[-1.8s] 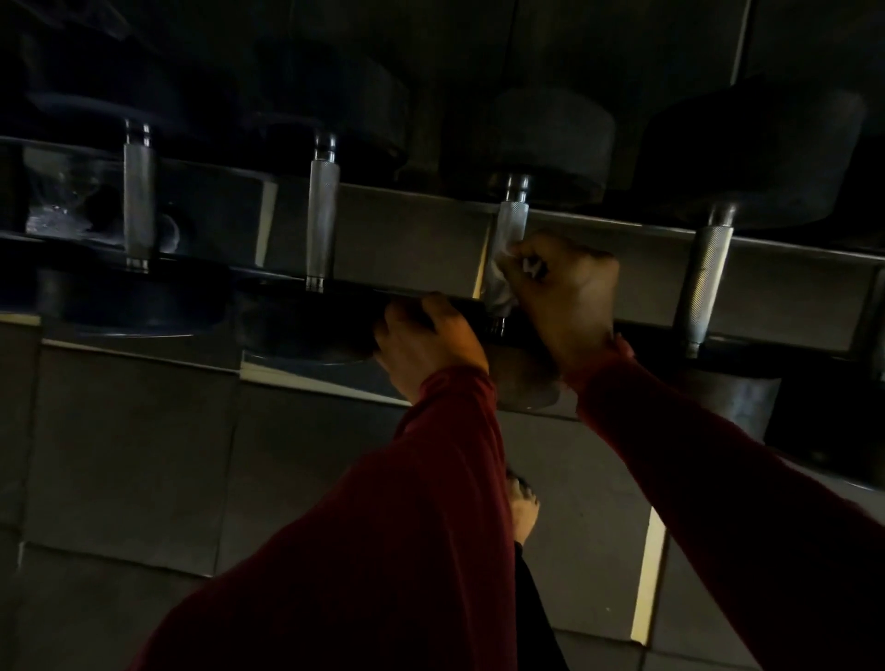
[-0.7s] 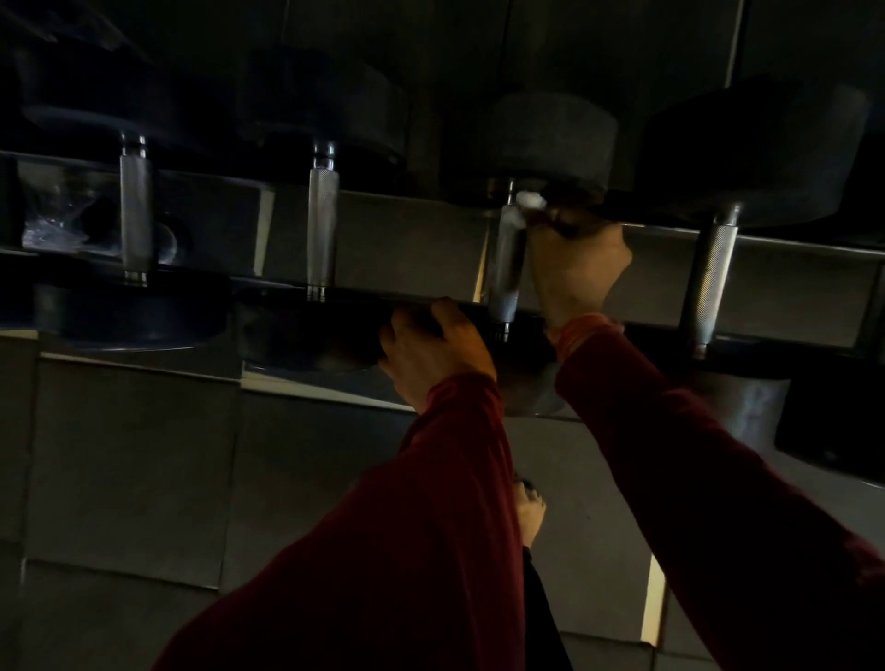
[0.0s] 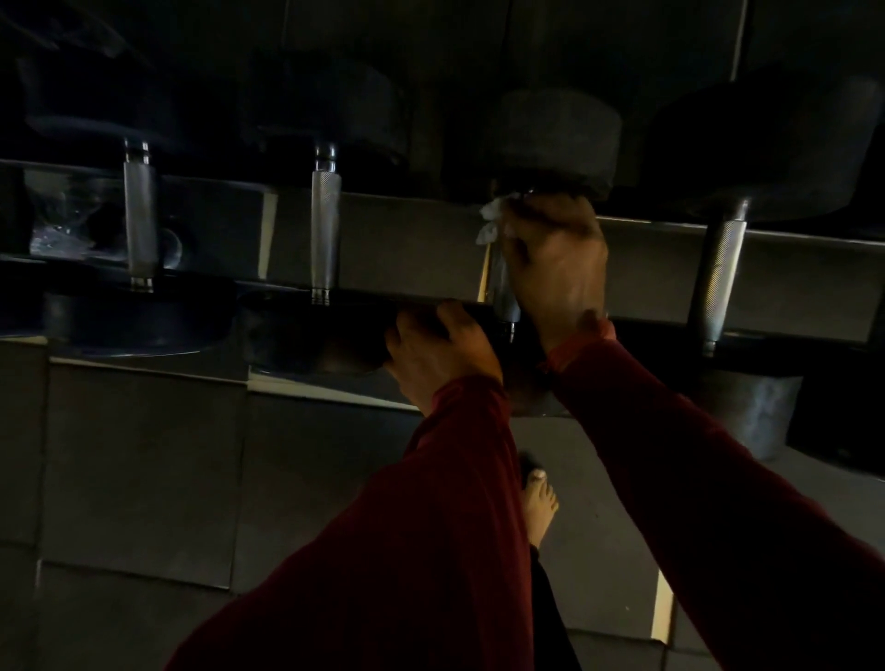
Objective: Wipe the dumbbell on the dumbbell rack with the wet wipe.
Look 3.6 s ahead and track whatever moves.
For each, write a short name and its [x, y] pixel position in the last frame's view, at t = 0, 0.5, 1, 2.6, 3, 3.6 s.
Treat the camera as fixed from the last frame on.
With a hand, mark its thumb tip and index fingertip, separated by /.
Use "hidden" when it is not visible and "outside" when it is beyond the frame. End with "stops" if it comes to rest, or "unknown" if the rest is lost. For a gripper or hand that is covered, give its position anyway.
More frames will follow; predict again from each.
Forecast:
white wet wipe: [492, 219] [516, 206] [534, 216] hidden hidden [627, 278]
left hand: [441, 304]/[421, 301] [440, 302]/[422, 305] [438, 303]/[424, 308] [438, 305]/[427, 306] [434, 306]/[424, 307] [515, 324]/[502, 313]
right hand: [508, 222]/[504, 210] [537, 204]/[535, 201] [531, 223]/[534, 215] unknown

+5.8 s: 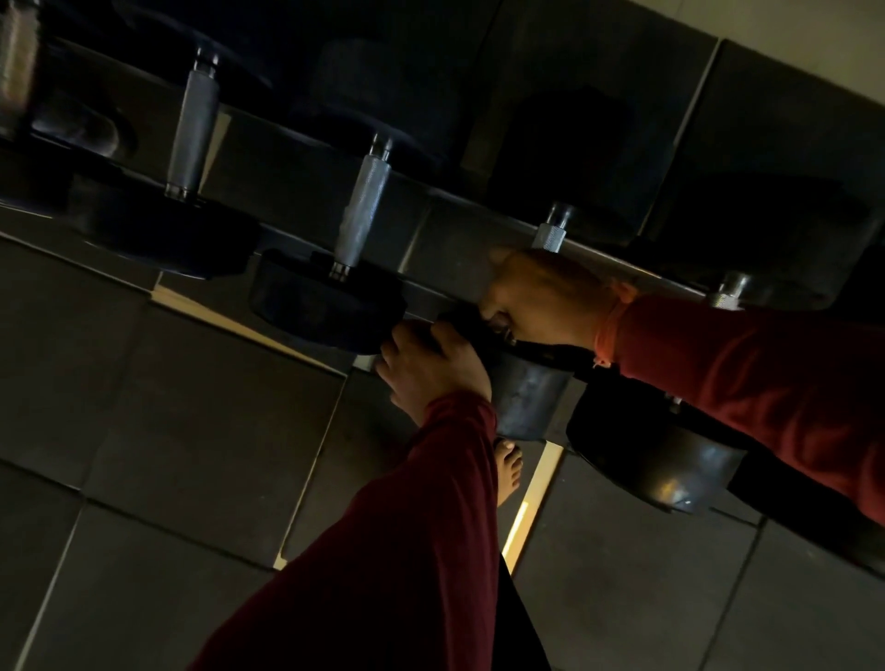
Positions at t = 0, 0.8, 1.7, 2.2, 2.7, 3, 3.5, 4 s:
white wet wipe: [503, 332] hidden [541, 287] [573, 233] [573, 231] [565, 228] [568, 231] [560, 268]
right hand: [489, 309]/[486, 318] [533, 333]/[537, 322] [537, 273]/[544, 282] [568, 241]/[582, 241] [572, 229]/[581, 252] [565, 240]/[566, 254] [577, 242]/[584, 253] [556, 261]/[561, 266]

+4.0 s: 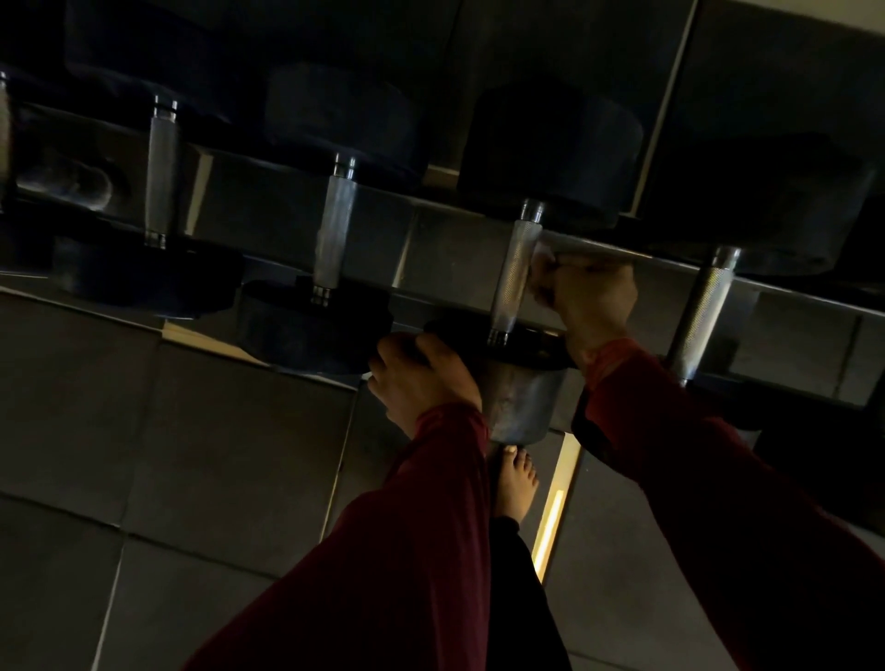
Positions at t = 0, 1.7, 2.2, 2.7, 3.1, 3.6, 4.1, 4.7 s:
white wet wipe: [541, 263] hidden hidden [629, 340] hidden hidden hidden hidden
left hand: [418, 336]/[409, 339] [420, 338]/[407, 338] [417, 335]/[403, 338] [577, 405]/[555, 378] [612, 382]/[590, 375] [620, 390]/[593, 376] stops

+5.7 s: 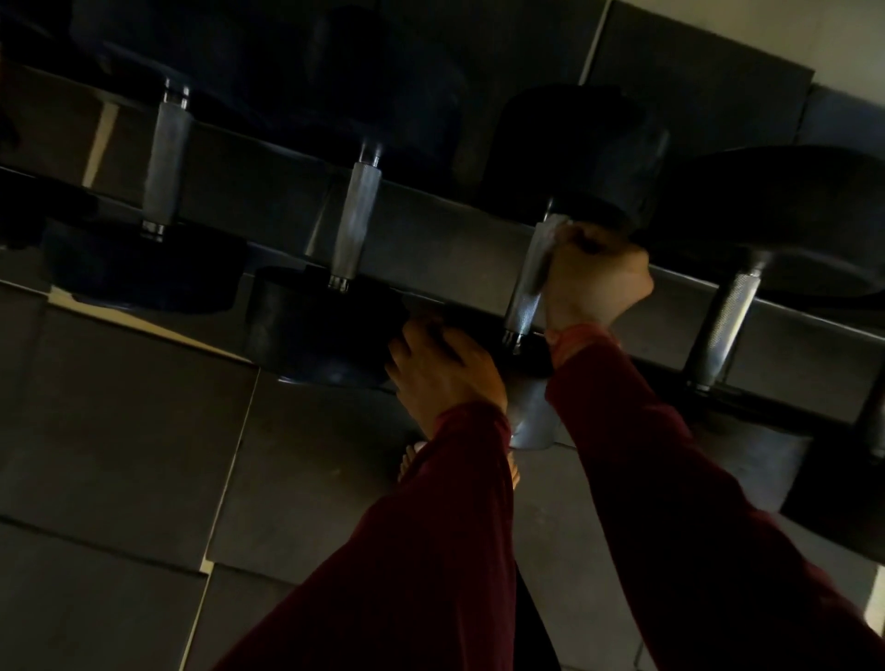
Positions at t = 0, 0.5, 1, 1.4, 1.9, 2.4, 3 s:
white wet wipe: [561, 226] [567, 228] [573, 231] [551, 226] [574, 245] [536, 324] [504, 302]

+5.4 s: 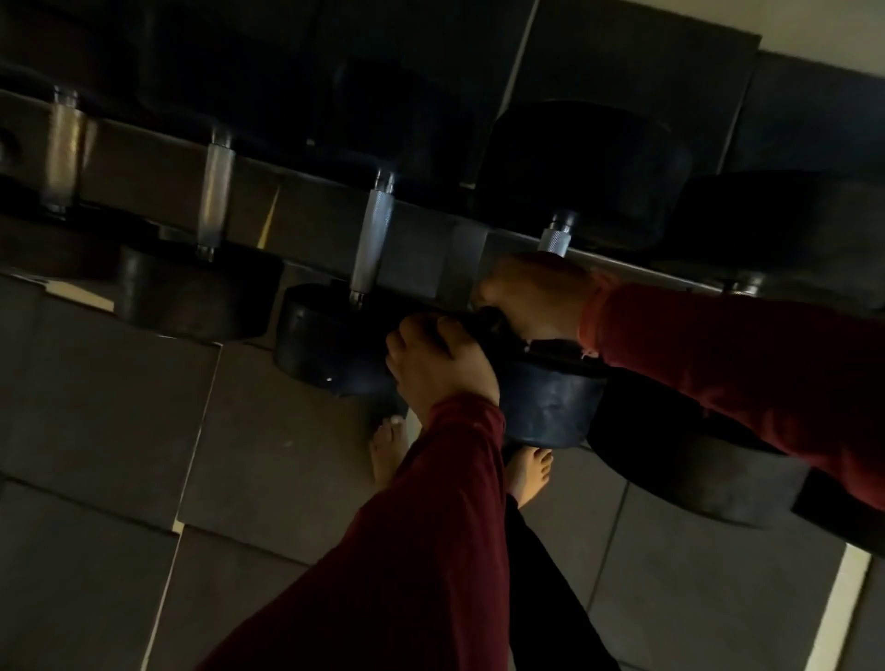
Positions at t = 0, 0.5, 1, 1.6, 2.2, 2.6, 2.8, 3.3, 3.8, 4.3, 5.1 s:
white wet wipe: hidden hidden hidden hidden [547, 311] [560, 252] [566, 249] [581, 243] [560, 236] [545, 228] [569, 243]

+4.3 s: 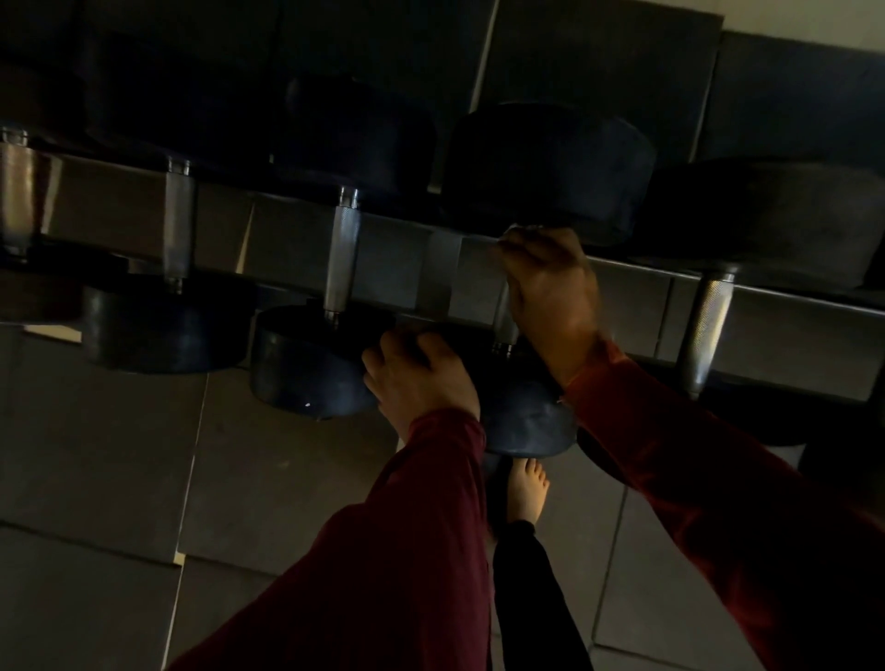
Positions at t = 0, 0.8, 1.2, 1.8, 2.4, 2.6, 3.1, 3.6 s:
white wet wipe: [514, 231] [538, 246] [525, 320] [519, 296] [527, 292] [530, 291] stops
right hand: [517, 269]/[501, 250] [528, 241]/[543, 238] [514, 324]/[515, 319] [518, 291]/[516, 284] [518, 313]/[501, 297] unknown

